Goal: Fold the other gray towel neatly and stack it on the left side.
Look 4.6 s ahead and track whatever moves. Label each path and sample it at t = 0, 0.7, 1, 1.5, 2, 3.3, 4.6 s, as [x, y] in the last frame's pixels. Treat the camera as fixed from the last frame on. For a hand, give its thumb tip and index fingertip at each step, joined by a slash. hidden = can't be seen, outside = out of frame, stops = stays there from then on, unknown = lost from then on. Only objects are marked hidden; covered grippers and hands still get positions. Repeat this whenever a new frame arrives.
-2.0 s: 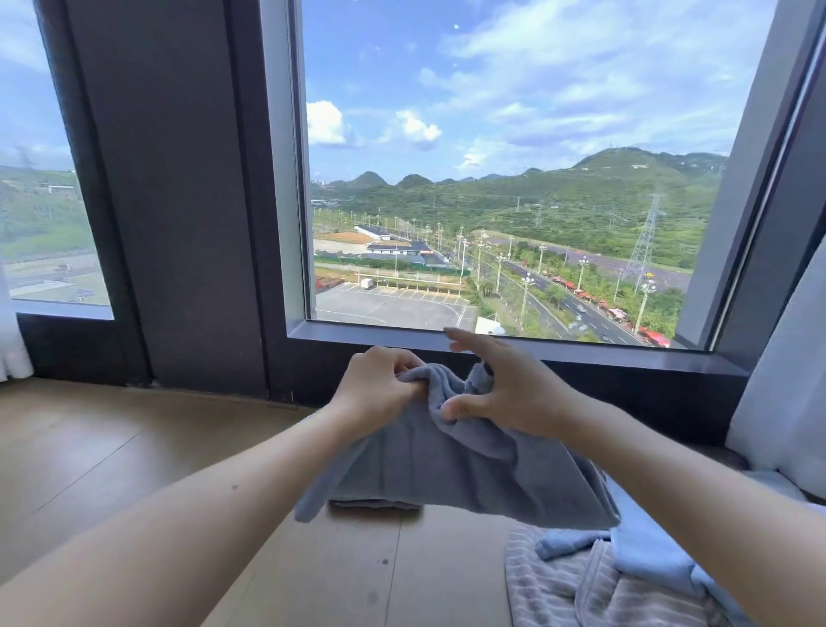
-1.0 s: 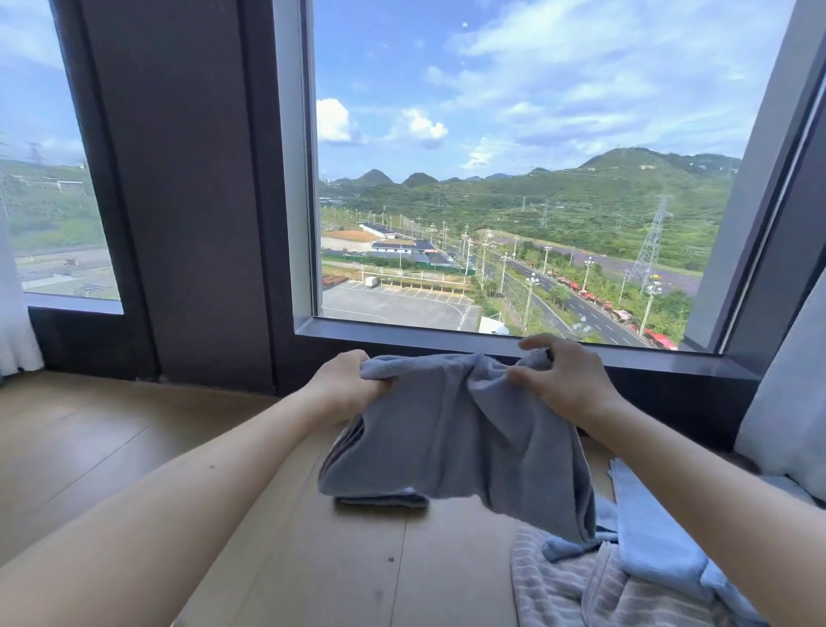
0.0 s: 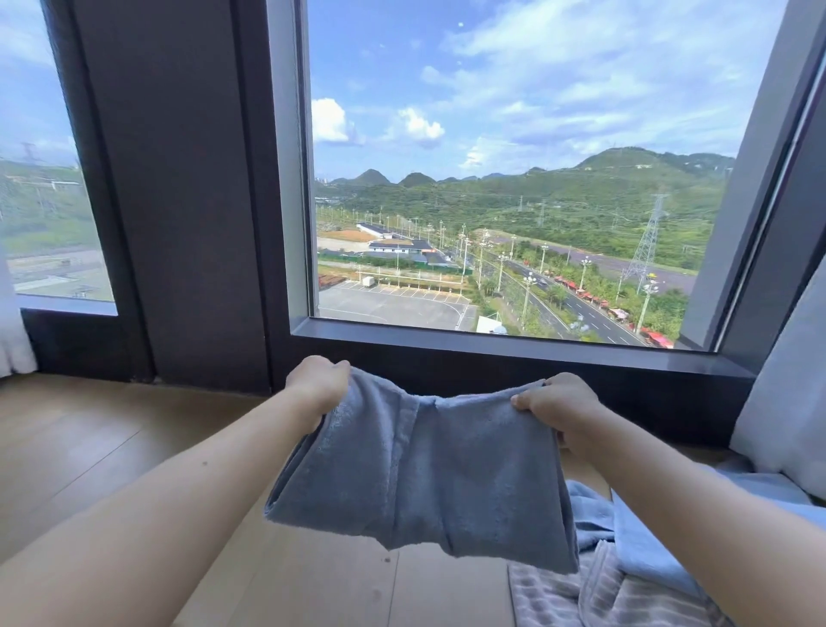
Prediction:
blue-gray towel: [432, 472] [434, 467] [444, 466] [432, 408] [425, 396] [439, 348] [412, 450]
left hand: [341, 359]/[338, 382] [416, 360]/[415, 379] [470, 352]/[450, 359] [406, 353]/[408, 337] [347, 368]/[367, 343] [362, 291]/[376, 306] [392, 445]/[411, 445]
right hand: [515, 403]/[521, 408] [469, 368]/[475, 381] [462, 339]/[444, 377] [459, 374]/[462, 355] [458, 408]/[460, 399] [519, 297]/[476, 337] [395, 378]/[369, 374]

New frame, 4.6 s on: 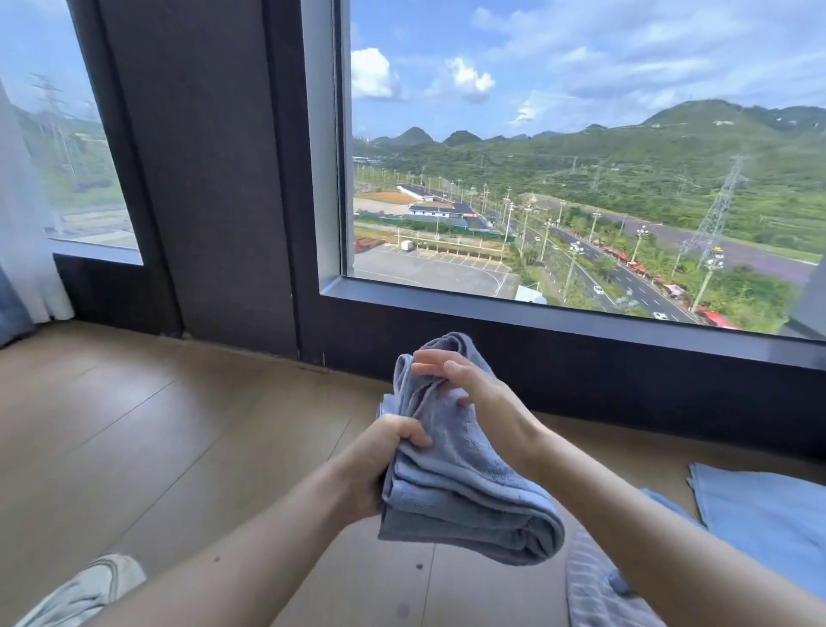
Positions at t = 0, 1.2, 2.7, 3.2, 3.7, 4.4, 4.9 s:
blue-gray towel: [462, 462] [444, 496] [434, 487] [438, 491] [425, 446] [418, 447] [425, 484]
left hand: [434, 450]/[457, 449] [415, 413]/[448, 443] [428, 392]/[450, 402] [444, 409]/[455, 401] [388, 381]/[402, 377] [406, 432]/[414, 410] [420, 410]/[444, 434]
right hand: [443, 361]/[407, 353] [429, 402]/[438, 421] [421, 406]/[429, 407] [426, 398]/[448, 396] [473, 390]/[474, 396] [401, 462]/[423, 393] [414, 422]/[395, 416]

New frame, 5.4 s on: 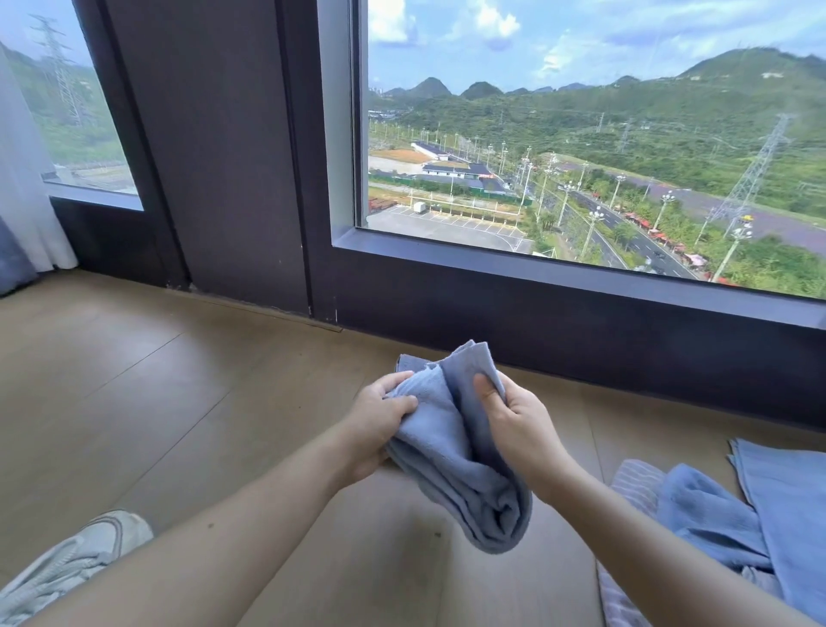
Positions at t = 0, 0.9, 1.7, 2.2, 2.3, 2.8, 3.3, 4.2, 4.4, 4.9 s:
blue-gray towel: [458, 442] [442, 452] [435, 489] [453, 443] [453, 441] [451, 447] [440, 428] [435, 377] [442, 397] [434, 400]
left hand: [416, 406]/[430, 377] [420, 418]/[437, 388] [385, 451]/[417, 446] [392, 388]/[408, 378] [389, 383]/[403, 371] [414, 419]/[403, 377] [415, 367]/[425, 361] [414, 341]/[392, 305] [418, 376]/[412, 345] [436, 392]/[434, 370]
right hand: [473, 368]/[452, 382] [471, 409]/[468, 360] [475, 449]/[448, 425] [491, 384]/[514, 405] [496, 379]/[520, 399] [472, 382]/[505, 383] [538, 375]/[515, 385] [475, 361]/[483, 344] [475, 381]/[500, 367] [448, 389]/[461, 364]

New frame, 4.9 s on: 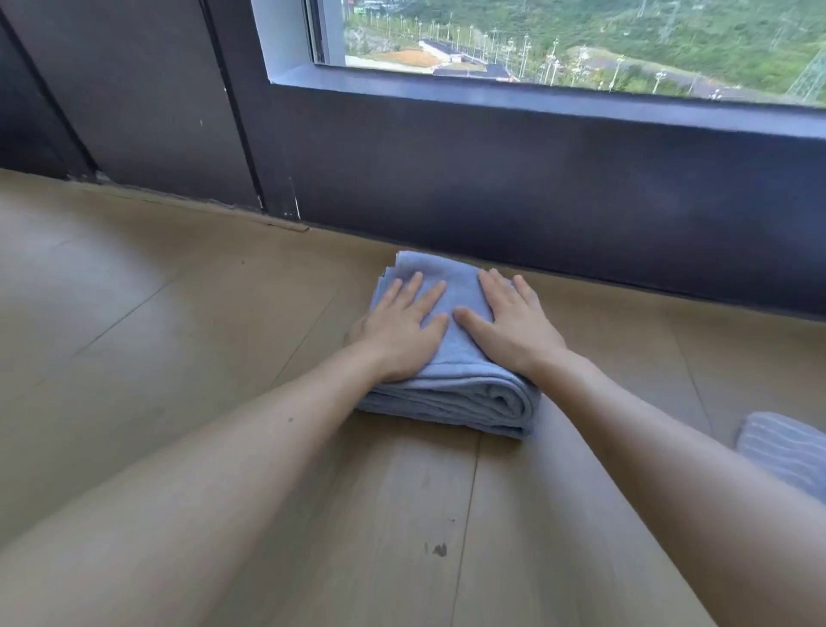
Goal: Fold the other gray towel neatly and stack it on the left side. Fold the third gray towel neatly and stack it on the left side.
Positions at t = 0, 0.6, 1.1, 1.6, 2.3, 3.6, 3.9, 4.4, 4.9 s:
left hand: [441, 309]/[438, 277] [669, 323]/[674, 271] outside outside unknown
right hand: [458, 304]/[481, 266] [820, 358]/[787, 314] outside outside unknown

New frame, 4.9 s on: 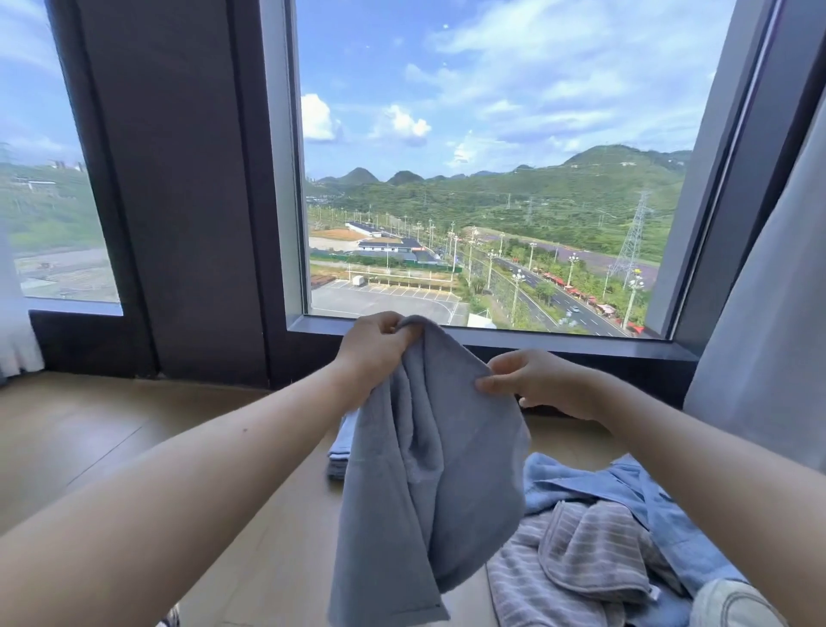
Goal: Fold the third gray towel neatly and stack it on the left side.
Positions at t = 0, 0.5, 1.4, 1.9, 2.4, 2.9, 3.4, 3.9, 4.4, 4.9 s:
blue-gray towel with a white label: [432, 465] [429, 493] [439, 522] [415, 511] [414, 506] [418, 523] [414, 517] [440, 499] [438, 504] [431, 464]
left hand: [423, 322]/[425, 331] [456, 370]/[453, 361] [430, 373]/[431, 331] [440, 371]/[445, 368] [439, 375]/[432, 332] [441, 376]/[423, 332] [446, 380]/[433, 331] [465, 366]/[443, 367] [429, 372]/[420, 366] [383, 377]/[395, 377]
right hand: [470, 385]/[473, 399] [447, 360]/[446, 362] [463, 370]/[461, 368] [449, 363]/[453, 349] [451, 349]/[449, 340] [440, 374]/[441, 374] [448, 365]/[446, 370] [459, 345]/[453, 348] [460, 334]/[454, 338] [515, 328]/[510, 327]

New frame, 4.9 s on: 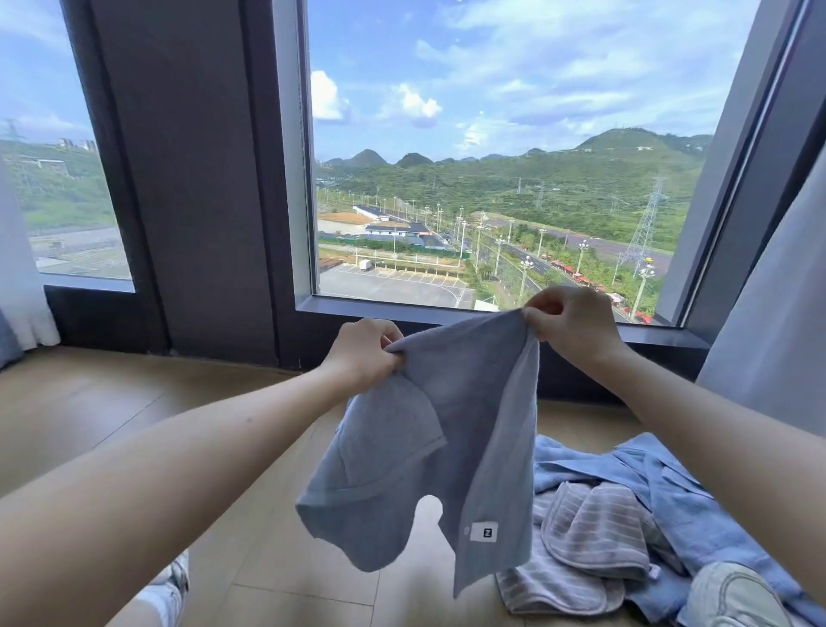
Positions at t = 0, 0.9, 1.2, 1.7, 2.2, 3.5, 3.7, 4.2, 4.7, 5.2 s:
blue-gray towel with a white label: [439, 440] [421, 485] [422, 486] [436, 473] [421, 473] [427, 470] [424, 472] [438, 480] [438, 487] [436, 493]
left hand: [393, 354]/[405, 354] [429, 359]/[423, 363] [435, 362]/[428, 361] [420, 356]/[409, 369] [458, 340]/[442, 329] [426, 316]/[428, 343] [438, 321]/[447, 328] [441, 339]/[465, 325] [455, 351]/[466, 338] [451, 355]/[463, 346]
right hand: [527, 308]/[521, 307] [425, 354]/[427, 358] [436, 363]/[437, 371] [477, 353]/[475, 322] [450, 352]/[468, 364] [444, 343]/[436, 331] [436, 329]/[438, 334] [446, 326]/[455, 327] [436, 328]/[446, 334] [440, 328]/[450, 336]

